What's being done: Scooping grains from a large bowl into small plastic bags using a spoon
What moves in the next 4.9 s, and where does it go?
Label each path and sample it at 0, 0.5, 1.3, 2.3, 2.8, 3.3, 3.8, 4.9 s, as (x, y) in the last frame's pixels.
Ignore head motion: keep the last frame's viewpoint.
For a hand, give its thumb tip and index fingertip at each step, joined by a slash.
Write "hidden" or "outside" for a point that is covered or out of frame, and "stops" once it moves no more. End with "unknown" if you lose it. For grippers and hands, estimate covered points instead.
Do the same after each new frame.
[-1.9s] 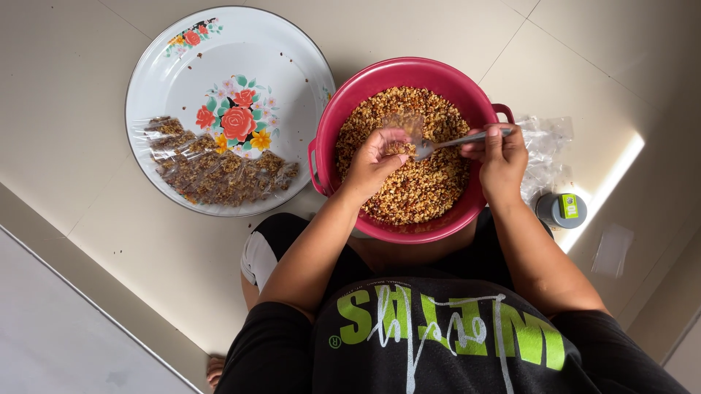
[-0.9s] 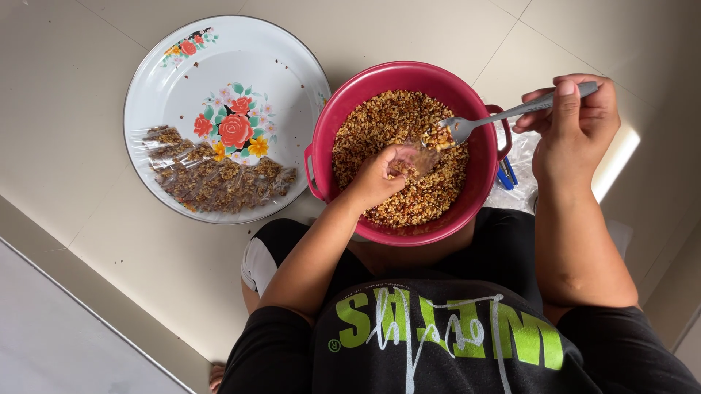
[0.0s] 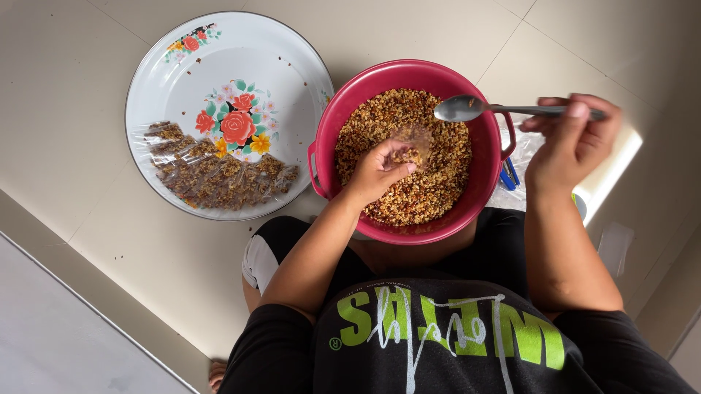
metal spoon: (517, 109) (470, 140) (517, 120) (483, 133) (479, 176) (453, 169) stops
small clear plastic bag: (410, 148) (401, 140) (414, 159) (417, 163) (416, 160) (431, 168) (420, 162) (421, 159)
left hand: (413, 168)/(411, 151) (408, 155)/(409, 139) (414, 179)/(420, 152) (421, 183)/(419, 159) (417, 163)/(424, 154) (418, 170)/(420, 164) (415, 169)/(416, 165) (416, 164)/(416, 162)
right hand: (580, 104)/(574, 104) (509, 132)/(506, 130) (571, 97)/(567, 100) (530, 124)/(526, 120) (519, 169)/(517, 167) (435, 179)/(445, 152) (421, 165)/(427, 162) (418, 174)/(418, 166)

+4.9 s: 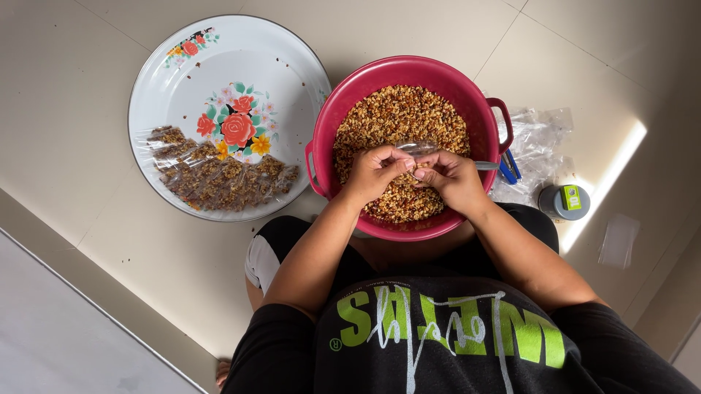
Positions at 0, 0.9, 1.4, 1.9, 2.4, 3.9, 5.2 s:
metal spoon: (451, 164) (452, 164) (451, 164) (431, 163) (443, 163) (446, 170) (446, 170)
small clear plastic bag: (416, 155) (419, 155) (415, 162) (344, 166) (277, 148) (285, 176) (285, 176)
left hand: (413, 161)/(412, 159) (414, 165)/(416, 161) (410, 160)/(412, 152) (339, 159)/(340, 157) (275, 146)/(281, 140) (334, 221)/(340, 220) (418, 165)/(420, 146)
right hand: (415, 171)/(415, 163) (422, 157)/(418, 168) (410, 177)/(410, 159) (436, 179)/(429, 171) (459, 176)/(455, 172) (520, 149)/(517, 144) (434, 174)/(444, 161)

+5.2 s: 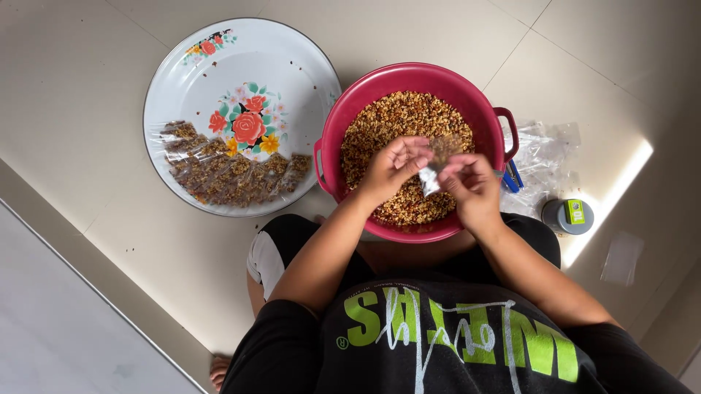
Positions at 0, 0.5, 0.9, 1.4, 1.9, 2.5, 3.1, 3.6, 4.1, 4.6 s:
metal spoon: (453, 169) (453, 169) (453, 169) (453, 169) (453, 169) (453, 172) (452, 158) (451, 164) (479, 155) (518, 134)
small clear plastic bag: (436, 166) (422, 185) (422, 194) (414, 184) (420, 181) (403, 154) (402, 152) (402, 153) (406, 155) (413, 161)
left hand: (426, 162)/(430, 144) (416, 162)/(418, 159) (418, 164)/(422, 165) (414, 168)/(438, 165) (422, 205)/(420, 196) (420, 168)/(415, 141) (419, 169)/(410, 140) (418, 170)/(411, 139) (421, 172)/(414, 140) (422, 181)/(419, 147)
right hand: (441, 172)/(452, 160) (457, 168)/(432, 169) (431, 175)/(431, 173) (427, 185)/(430, 180) (435, 190)/(430, 185) (467, 184)/(475, 170) (476, 148)/(465, 148) (469, 149)/(462, 155) (510, 134)/(499, 142) (563, 115)/(552, 124)

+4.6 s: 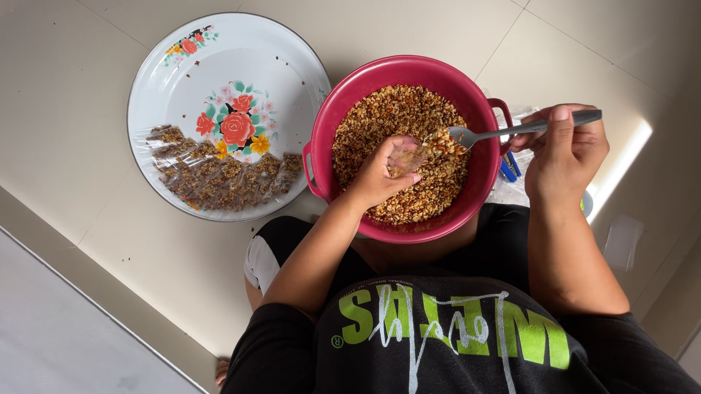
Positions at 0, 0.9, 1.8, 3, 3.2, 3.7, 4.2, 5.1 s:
metal spoon: (515, 129) (485, 139) (492, 165) (525, 113) (515, 115) (499, 125) (527, 126) (486, 143)
small clear plastic bag: (406, 158) (410, 161) (412, 151) (421, 168) (422, 168) (420, 167) (413, 149) (412, 150)
left hand: (417, 178)/(412, 143) (423, 182)/(414, 144) (417, 175)/(418, 151) (421, 189)/(425, 165) (419, 188)/(426, 166) (418, 189)/(425, 163) (417, 168)/(419, 150) (411, 165)/(415, 147)
right hand: (562, 107)/(551, 117) (518, 122)/(512, 129) (526, 154)/(515, 162) (573, 82)/(560, 94) (558, 84)/(549, 95) (537, 102)/(529, 113) (592, 125)/(581, 112) (524, 118)/(515, 123)

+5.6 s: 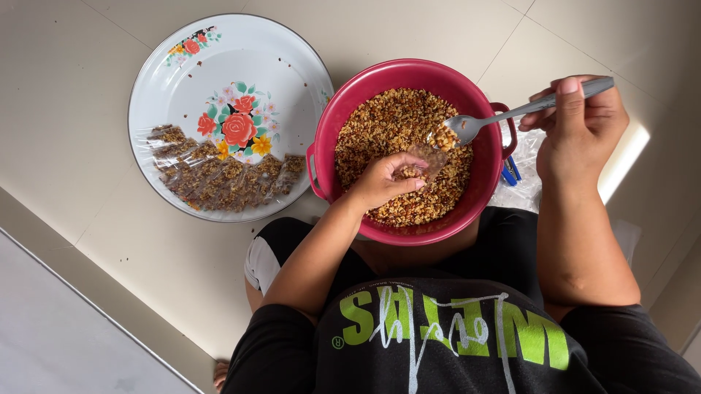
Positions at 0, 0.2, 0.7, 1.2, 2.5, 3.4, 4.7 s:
metal spoon: (524, 109) (515, 112) (481, 145) (476, 182) (464, 169) stops
left hand: (420, 183)/(425, 168) (420, 185)/(425, 168) (419, 181)/(421, 150) (409, 161)/(414, 151) (410, 160)/(412, 156) (416, 170)/(415, 167) (408, 157)/(408, 154)
right hand: (570, 78)/(560, 90) (557, 83)/(547, 97) (513, 149)/(505, 144) (504, 178)/(509, 175) (408, 179)/(412, 163) (434, 153)/(434, 159) (409, 176)/(418, 170)

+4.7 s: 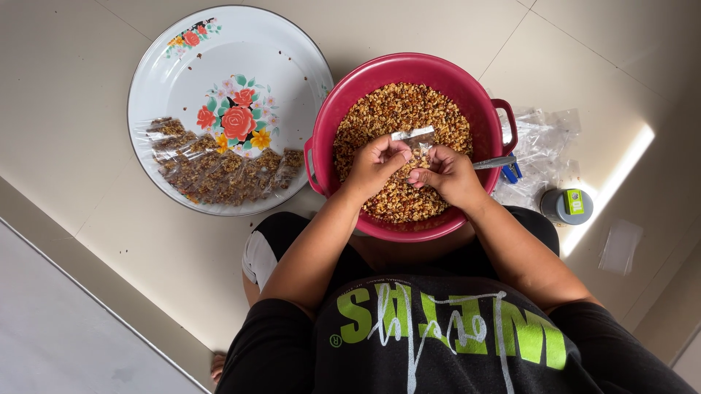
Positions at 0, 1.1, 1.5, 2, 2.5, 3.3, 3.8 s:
left hand: (408, 154)/(408, 151) (414, 151)/(419, 151) (420, 155)/(425, 154) (416, 152)/(423, 154) (416, 149)/(424, 155) (419, 149)/(427, 151) (411, 146)/(420, 148)
right hand: (408, 173)/(418, 167) (411, 173)/(402, 169) (416, 163)/(406, 160) stops

